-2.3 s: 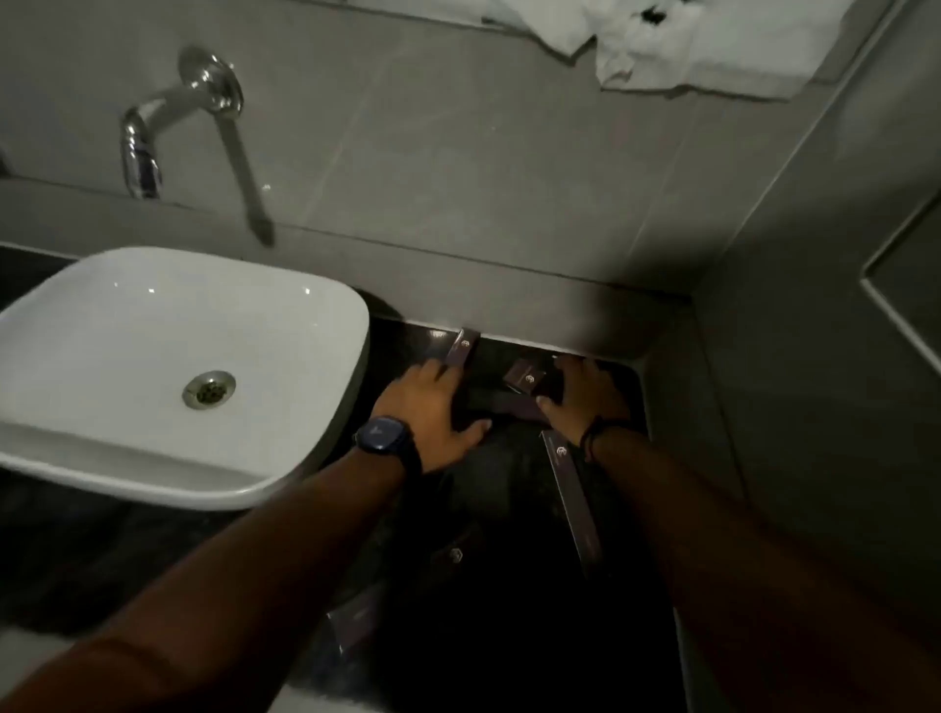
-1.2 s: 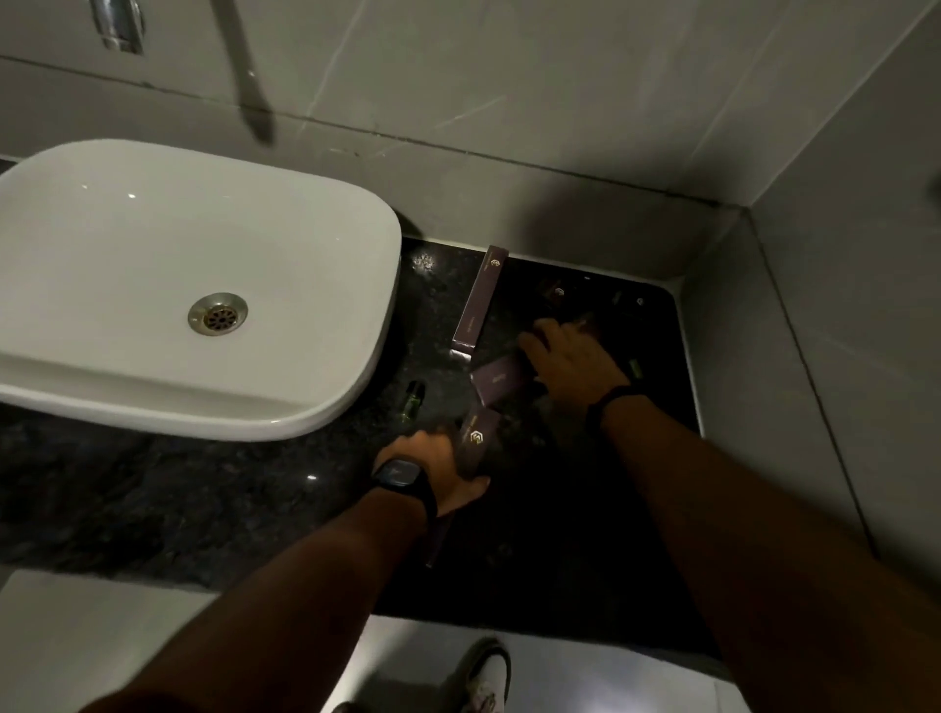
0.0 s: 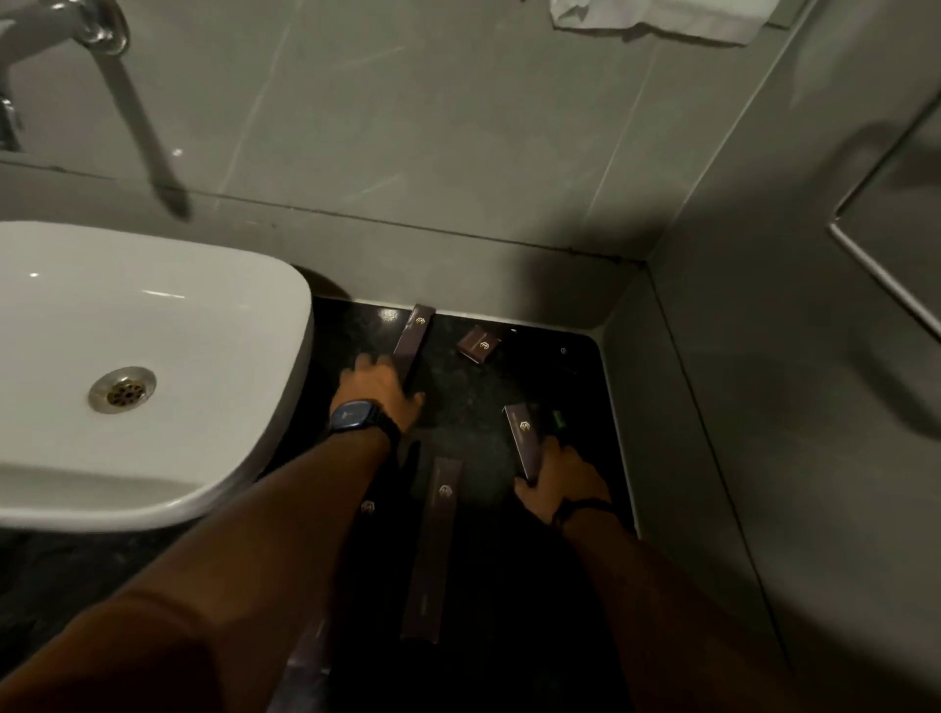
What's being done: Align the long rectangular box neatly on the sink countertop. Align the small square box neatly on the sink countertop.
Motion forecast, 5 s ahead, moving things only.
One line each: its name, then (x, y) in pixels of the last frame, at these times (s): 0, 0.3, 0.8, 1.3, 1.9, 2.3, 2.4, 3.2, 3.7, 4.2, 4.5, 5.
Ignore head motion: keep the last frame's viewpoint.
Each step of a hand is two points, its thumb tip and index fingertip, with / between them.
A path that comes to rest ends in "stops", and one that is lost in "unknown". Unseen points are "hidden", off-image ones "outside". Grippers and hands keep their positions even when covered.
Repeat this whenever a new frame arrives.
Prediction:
long brown rectangular box: (407, 348) (409, 346) (479, 416) (519, 560) (523, 572) stops
long brown rectangular box: (535, 468) (532, 464) (579, 516) (584, 582) (591, 578) stops
small brown square box: (478, 344) (478, 344) (478, 344) (478, 344) (478, 344) (478, 344) (478, 344) (478, 344) (479, 342) (479, 350) (430, 359) (413, 382)
small brown square box: (558, 359) (558, 359) (558, 359) (558, 359) (558, 359) (558, 359) (558, 359) (558, 359) (558, 359) (551, 357) (504, 366) (449, 408)
small yellowish bottle with black cap: (326, 471) (326, 471) (326, 471) (326, 471) hidden hidden hidden (535, 435) hidden hidden hidden hidden
small green bottle with black cap: (557, 418) (557, 418) (557, 418) (557, 418) (557, 418) (562, 426) (564, 428) (575, 445) hidden hidden hidden hidden
left hand: (421, 397)/(383, 370) (417, 373)/(389, 357) (504, 464)/(471, 453) (546, 616)/(517, 602) (366, 488)/(333, 450) (361, 457)/(344, 431) (380, 432)/(370, 410) (546, 447)/(538, 419) (484, 356)/(469, 327) (481, 354)/(486, 325) (444, 368)/(417, 346) (421, 384)/(415, 366)
right hand: (516, 482)/(542, 450) (514, 473)/(536, 453) (556, 519)/(582, 499) (563, 588)/(592, 559) (539, 463)/(572, 443) (532, 421)/(550, 397) (540, 421)/(548, 404) (560, 457)/(565, 438) (574, 381)/(594, 365) (539, 366)/(550, 340) (497, 384)/(499, 353) (442, 424)/(442, 389)

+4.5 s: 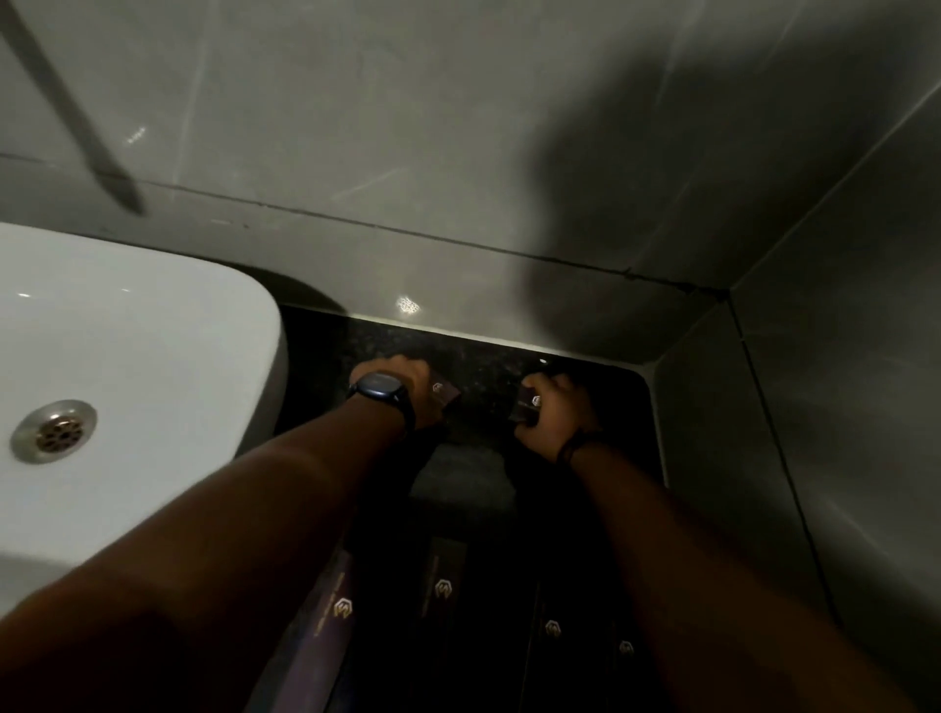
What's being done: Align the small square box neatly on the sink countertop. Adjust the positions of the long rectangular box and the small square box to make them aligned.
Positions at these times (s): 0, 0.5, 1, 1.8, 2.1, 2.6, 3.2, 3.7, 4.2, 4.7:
long brown rectangular box: (315, 662) (315, 662) (315, 662) (326, 646) (318, 662) (304, 693) stops
long brown rectangular box: (434, 647) (434, 647) (434, 647) outside outside stops
long brown rectangular box: (545, 673) (545, 673) (545, 673) (545, 673) (545, 673) (537, 709) outside stops
long brown rectangular box: (629, 682) (629, 682) (629, 682) (629, 682) (629, 682) outside outside stops
small brown square box: (438, 391) (415, 422) (399, 460) (383, 469) (383, 469) (383, 469) (383, 469) (383, 469) (383, 469) (396, 470)
small brown square box: (528, 406) (455, 462) (452, 481) stops
small green bottle with black cap: hidden hidden hidden hidden hidden hidden (616, 587) (611, 515) (613, 526) hidden
left hand: (453, 414)/(422, 380) (421, 437)/(418, 408) (401, 507)/(403, 433) outside/(293, 618) (385, 687)/(320, 614) outside/(525, 712) (569, 697)/(515, 624) (578, 525)/(570, 501) (521, 532)/(504, 449) (402, 498)/(404, 439)
right hand: (518, 434)/(523, 391) (445, 491)/(448, 441) (423, 514)/(451, 451) outside/(430, 624) (435, 660)/(499, 609) outside/(632, 687) (607, 654)/(655, 624) (597, 532)/(610, 508) (592, 543)/(615, 487) (438, 514)/(452, 449)

